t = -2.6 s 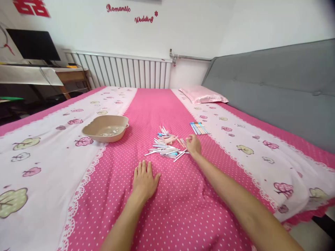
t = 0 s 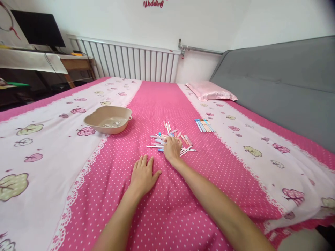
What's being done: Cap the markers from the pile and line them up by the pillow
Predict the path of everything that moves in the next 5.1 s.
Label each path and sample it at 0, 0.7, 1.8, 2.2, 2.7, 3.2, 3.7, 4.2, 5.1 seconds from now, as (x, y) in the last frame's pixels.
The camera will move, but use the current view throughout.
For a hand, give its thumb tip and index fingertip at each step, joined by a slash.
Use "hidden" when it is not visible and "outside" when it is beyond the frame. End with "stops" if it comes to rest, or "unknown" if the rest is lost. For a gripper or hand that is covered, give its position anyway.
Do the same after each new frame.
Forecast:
pale blue marker barrel: (161, 142) (139, 152) (149, 152) (157, 158) (160, 161) (161, 162) (160, 162) (160, 161) (157, 156)
white marker refill: hidden hidden (174, 146) (176, 140) (174, 139) (173, 140) (169, 143) (167, 144) (158, 149)
left hand: (159, 170)/(152, 158) (142, 149)/(145, 150) (153, 155)/(150, 164) (159, 161)/(154, 168) (161, 164)/(158, 170) (161, 165)/(157, 171) (161, 165)/(157, 172) (161, 164)/(157, 171) (159, 160)/(156, 168)
right hand: (166, 141)/(165, 140) (165, 156)/(160, 150) (180, 144)/(177, 140) (175, 139)/(177, 138) (172, 138)/(179, 127) (170, 140)/(178, 129) (167, 143)/(174, 130) (164, 145)/(170, 133) (160, 148)/(156, 145)

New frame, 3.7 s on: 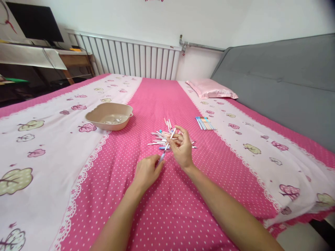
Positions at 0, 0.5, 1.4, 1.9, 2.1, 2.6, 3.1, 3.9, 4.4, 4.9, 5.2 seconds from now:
pale blue marker barrel: (161, 158) (161, 158) (158, 153) (155, 151) (155, 150) (155, 151) (155, 151) (159, 153) stops
white marker refill: (170, 139) (168, 141) (159, 146) (155, 144) (155, 143) (156, 144) (156, 144) (160, 146) hidden hidden hidden
long blue marker cap: (163, 148) (163, 148) (163, 148) (163, 148) (163, 148) (165, 149) (166, 151) (168, 134) (164, 137) (161, 139) (161, 140)
left hand: (162, 161)/(158, 167) (162, 160)/(158, 167) (161, 156)/(157, 164) (157, 154)/(154, 162) (157, 154)/(154, 161) (158, 154)/(155, 161) (159, 154)/(155, 162) (161, 157)/(158, 163) stops
right hand: (168, 139)/(175, 127) (166, 141)/(172, 130) (162, 145)/(157, 141) (180, 144)/(174, 141) (176, 147)/(171, 144) (170, 150)/(167, 147) (169, 150)/(168, 148) (166, 139)/(166, 135) (163, 142)/(163, 138) (161, 145)/(161, 141) (160, 145)/(160, 141)

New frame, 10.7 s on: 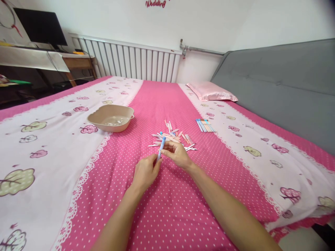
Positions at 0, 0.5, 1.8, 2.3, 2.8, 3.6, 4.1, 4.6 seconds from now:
left hand: (160, 159)/(158, 165) (160, 160)/(157, 166) (160, 159)/(160, 165) (161, 158)/(160, 158) (162, 157)/(162, 158) (162, 156)/(165, 157) (165, 158)/(166, 158) (164, 157)/(167, 156)
right hand: (160, 152)/(158, 148) (159, 152)/(159, 147) (161, 153)/(158, 142) (162, 150)/(159, 140) (162, 150)/(160, 140) (163, 148)/(160, 136) (161, 152)/(160, 140) (166, 145)/(160, 137)

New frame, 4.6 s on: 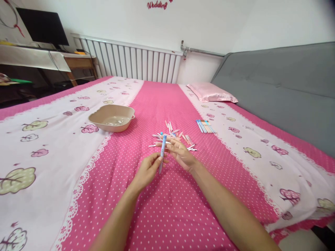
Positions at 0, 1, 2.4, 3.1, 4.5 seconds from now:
long blue marker cap: (164, 143) (165, 143) (166, 145) (156, 141) (156, 141)
left hand: (165, 157)/(168, 156) (165, 157)/(169, 159) (169, 161)/(169, 165) (161, 154)/(159, 156) (160, 154)/(159, 156)
right hand: (166, 145)/(160, 137) (164, 151)/(158, 141) (165, 149)/(160, 140) (178, 138)/(175, 134) (177, 136)/(177, 130)

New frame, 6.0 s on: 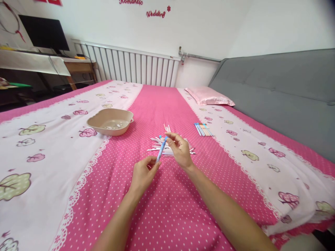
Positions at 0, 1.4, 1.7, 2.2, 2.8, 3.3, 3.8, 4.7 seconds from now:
small blue end plug: (166, 137) (163, 139) (161, 138) (163, 139) (158, 138) (161, 137) (163, 135) (167, 137)
right hand: (168, 139)/(165, 135) (167, 140)/(161, 137) (166, 140)/(162, 134) (165, 141)/(162, 138) (158, 148)/(158, 144) (154, 152)/(152, 151) (160, 145)/(158, 142) (169, 137)/(167, 139)

